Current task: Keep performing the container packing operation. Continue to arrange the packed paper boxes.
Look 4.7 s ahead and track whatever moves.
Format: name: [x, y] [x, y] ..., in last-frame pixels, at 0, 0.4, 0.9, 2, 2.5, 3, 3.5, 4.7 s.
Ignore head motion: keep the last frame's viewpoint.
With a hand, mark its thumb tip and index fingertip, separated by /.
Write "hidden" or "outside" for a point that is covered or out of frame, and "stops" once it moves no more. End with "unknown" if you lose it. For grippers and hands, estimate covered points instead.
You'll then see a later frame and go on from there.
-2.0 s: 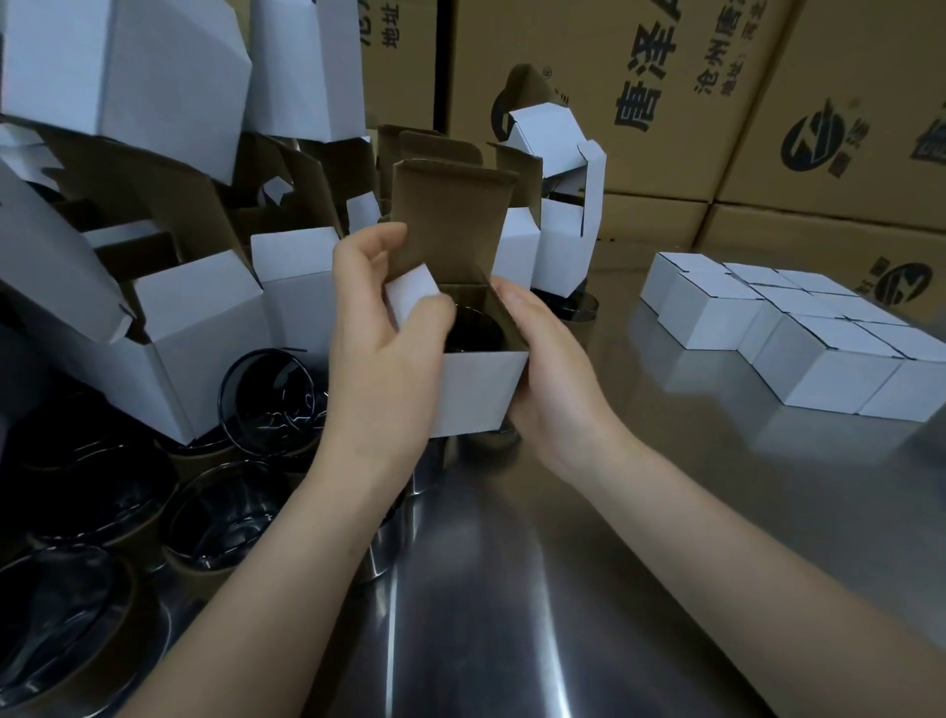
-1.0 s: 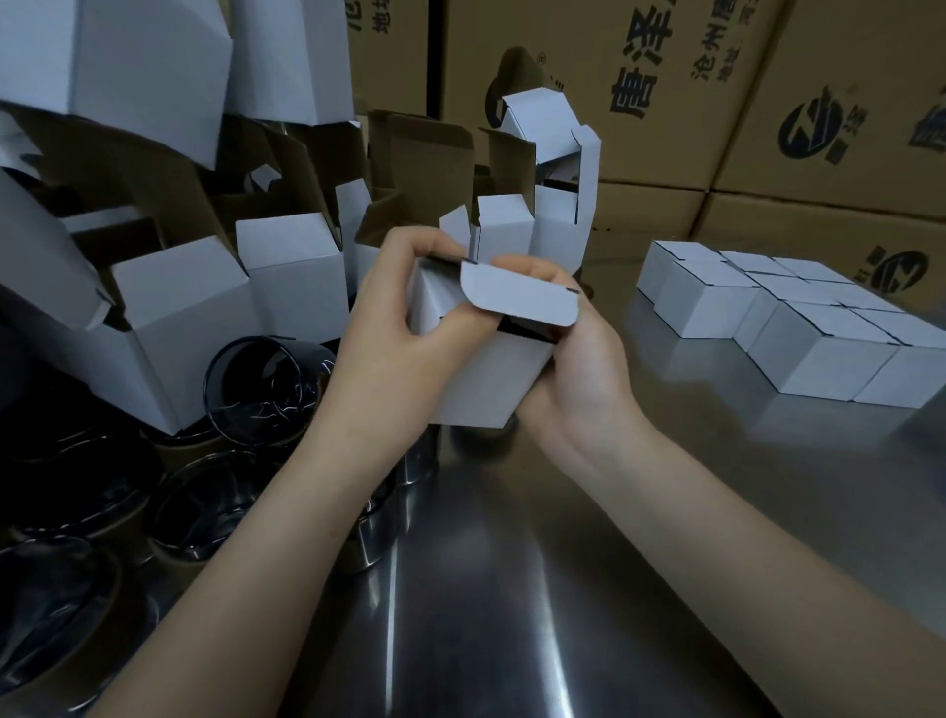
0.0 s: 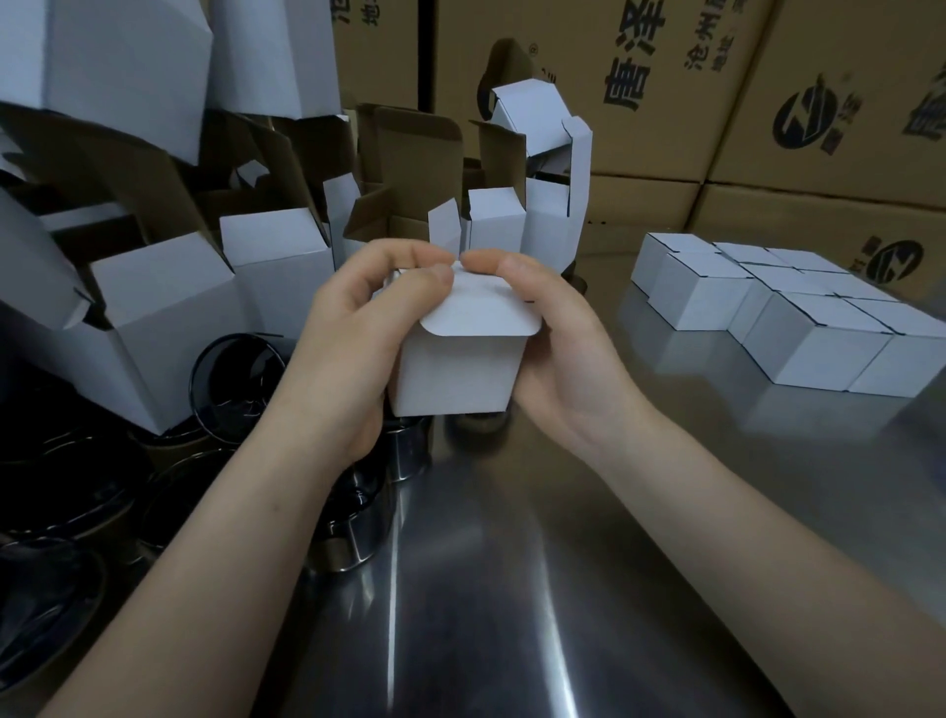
small white paper box: [461, 343] [465, 331] [467, 335] [460, 346] [457, 344] [413, 271] [665, 275] [722, 312]
left hand: [445, 266]/[456, 261] [472, 279]/[449, 239] [461, 259]/[449, 237] [445, 295]/[444, 270] [449, 300]/[448, 267] [449, 252]/[405, 222] [530, 333]/[546, 315] [635, 512]/[621, 516]
right hand: [489, 270]/[461, 265] [490, 265]/[470, 240] [487, 261]/[469, 252] [492, 293]/[461, 271] [488, 293]/[457, 277] [398, 337]/[425, 251] [675, 261]/[709, 233] [429, 248]/[421, 186]

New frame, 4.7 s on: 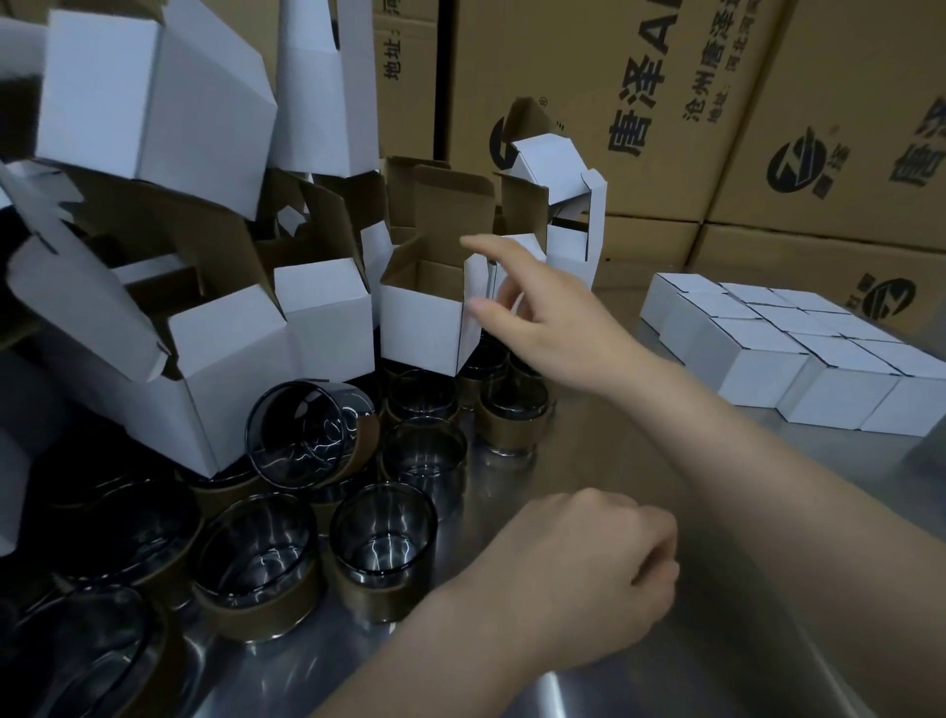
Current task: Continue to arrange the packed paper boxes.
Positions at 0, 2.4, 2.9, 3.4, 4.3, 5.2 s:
small white paper box: [432, 308] [700, 529] [675, 498] [594, 439] [570, 436] [578, 442]
glass cup with brown sleeve: [513, 410] hidden hidden [631, 341] [574, 361] [584, 399]
left hand: [675, 557]/[659, 560] [704, 596]/[694, 424] [687, 553]/[651, 399] [611, 475]/[573, 369] [587, 456]/[536, 343] [594, 468]/[555, 367]

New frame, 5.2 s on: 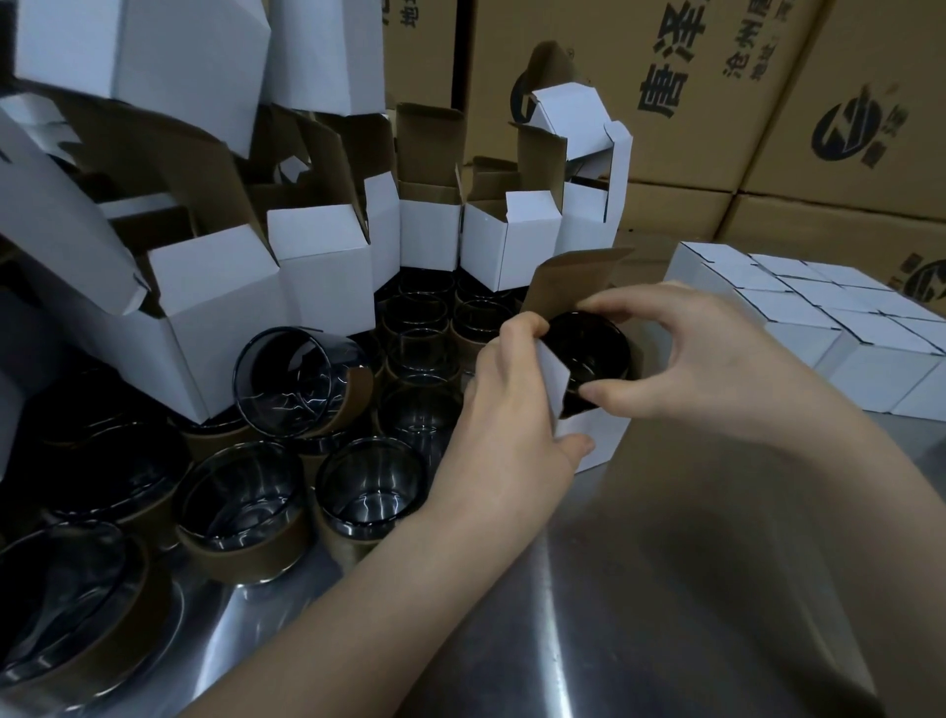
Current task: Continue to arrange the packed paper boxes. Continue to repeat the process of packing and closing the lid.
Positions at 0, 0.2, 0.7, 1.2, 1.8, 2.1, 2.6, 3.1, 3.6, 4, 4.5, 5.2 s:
small white paper box: [582, 409] [589, 411] [602, 414] [592, 407] [579, 401] stops
glass cup with brown sleeve: [587, 355] [592, 358] [593, 376] hidden hidden hidden hidden hidden hidden hidden hidden hidden
left hand: [598, 436]/[561, 326] [602, 437]/[569, 329] [606, 446]/[576, 330] [593, 432]/[565, 328] [566, 370]/[563, 338] [544, 382]/[548, 351] [540, 376]/[568, 343] [602, 408]/[562, 340] [587, 382]/[577, 341] [586, 385]/[581, 342] [569, 376]/[567, 341] [570, 377]/[547, 334]
right hand: [585, 389]/[560, 307] [589, 385]/[568, 325] [564, 413]/[575, 378] [565, 368]/[548, 352] [570, 352]/[569, 298] [566, 355]/[562, 324] [614, 365]/[560, 344] [608, 426]/[559, 339] [598, 398]/[562, 339] [591, 402]/[562, 343] [601, 387]/[562, 348] [579, 390]/[549, 343]

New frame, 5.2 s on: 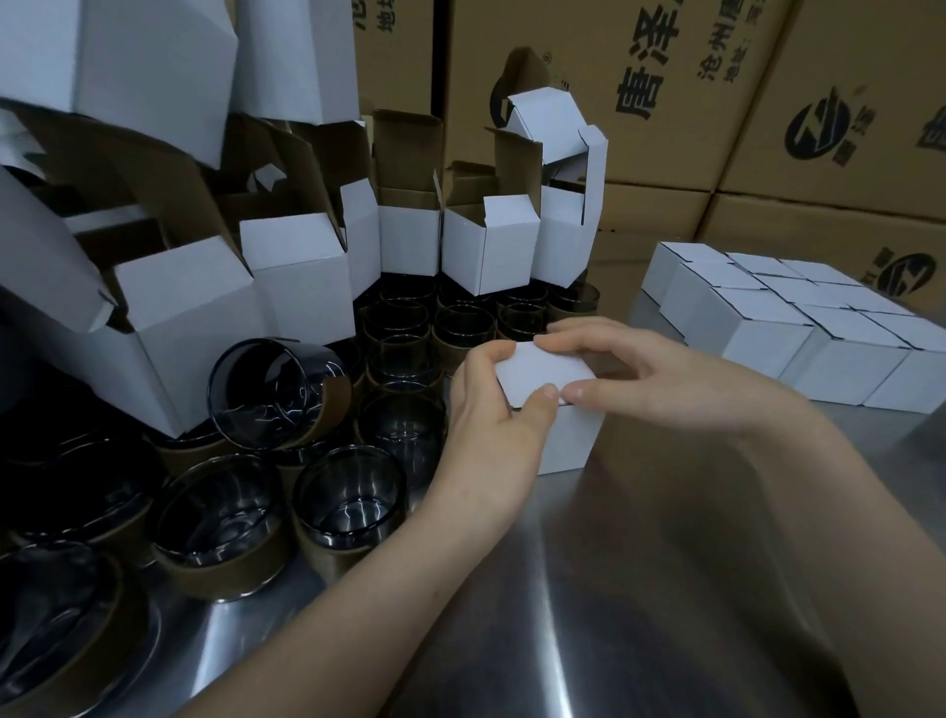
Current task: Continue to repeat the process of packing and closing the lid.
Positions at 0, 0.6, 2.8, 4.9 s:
small white paper box: [554, 406] [629, 446] hidden hidden
left hand: [548, 380]/[526, 338] [631, 426]/[591, 376] unknown
right hand: [558, 392]/[528, 346] [624, 467]/[574, 358] unknown

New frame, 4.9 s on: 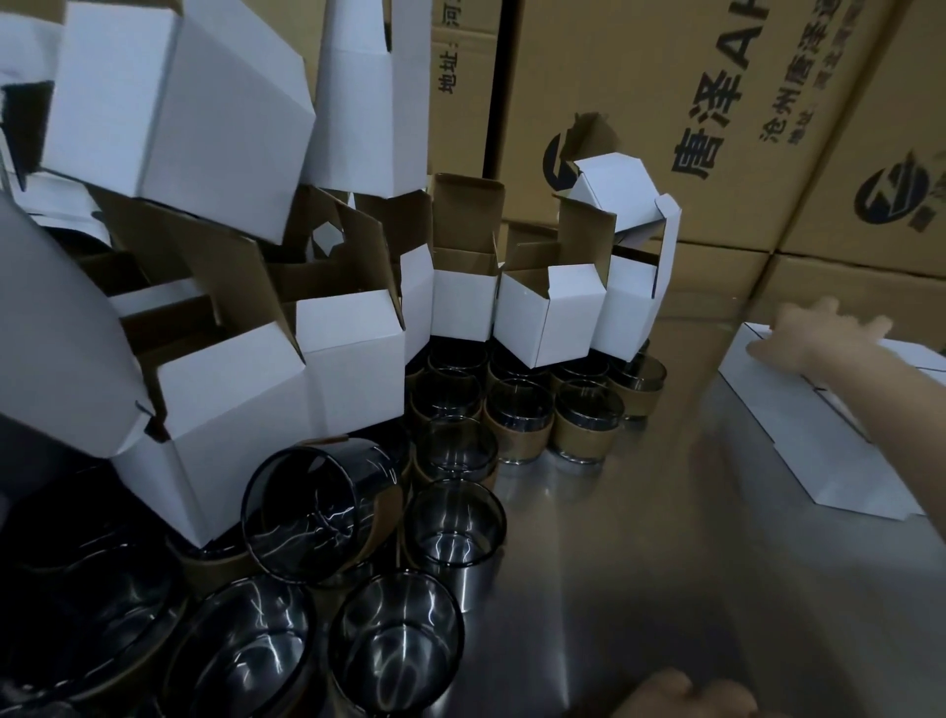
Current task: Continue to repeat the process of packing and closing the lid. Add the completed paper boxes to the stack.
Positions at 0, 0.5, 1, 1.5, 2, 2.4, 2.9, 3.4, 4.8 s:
small white paper box: [628, 302] [649, 316] [679, 337] [727, 370] [660, 523] [647, 563] [644, 552] [634, 545] [633, 538]

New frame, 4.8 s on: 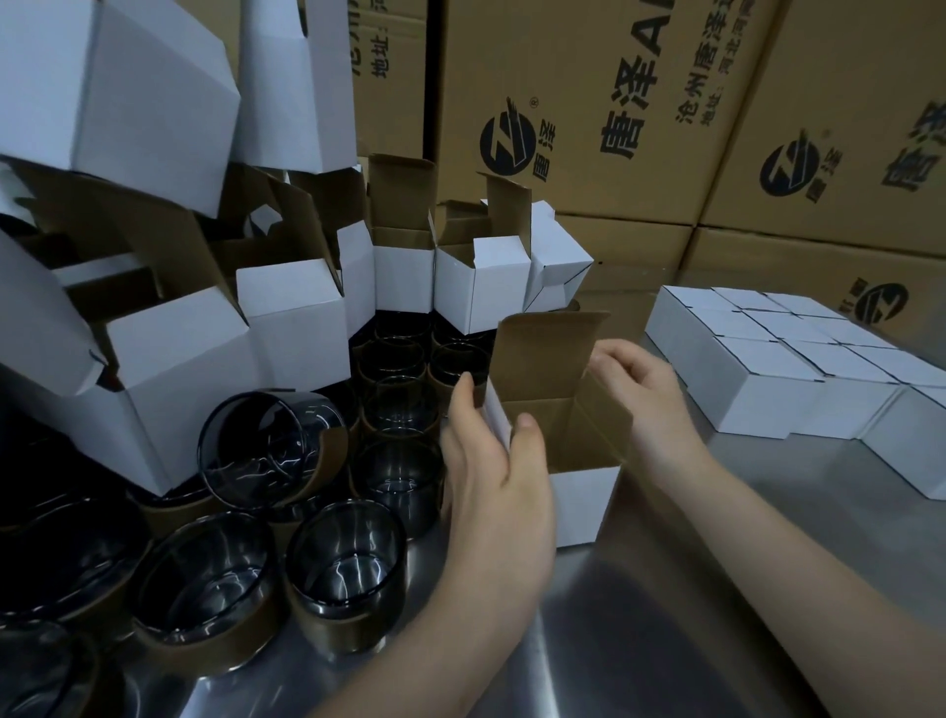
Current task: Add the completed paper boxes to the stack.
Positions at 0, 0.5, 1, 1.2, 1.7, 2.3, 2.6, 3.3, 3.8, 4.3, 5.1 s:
small white paper box: [556, 463] [588, 457] [567, 449] [553, 443] [537, 428] [556, 432] [556, 440] [555, 440] [557, 439] [559, 442] [559, 432]
glass cup with brown sleeve: hidden hidden [555, 324] [597, 315] [648, 297] [564, 347] [555, 366] [552, 369] [557, 394] [549, 404] [556, 420]
left hand: [521, 406]/[473, 354] [645, 495]/[529, 361] [603, 471]/[499, 355] [584, 455]/[475, 350] [558, 436]/[451, 349] [593, 426]/[530, 339] [590, 419]/[536, 348] [574, 439]/[515, 364] [574, 444]/[511, 350] [571, 451]/[520, 354] [557, 440]/[524, 342]

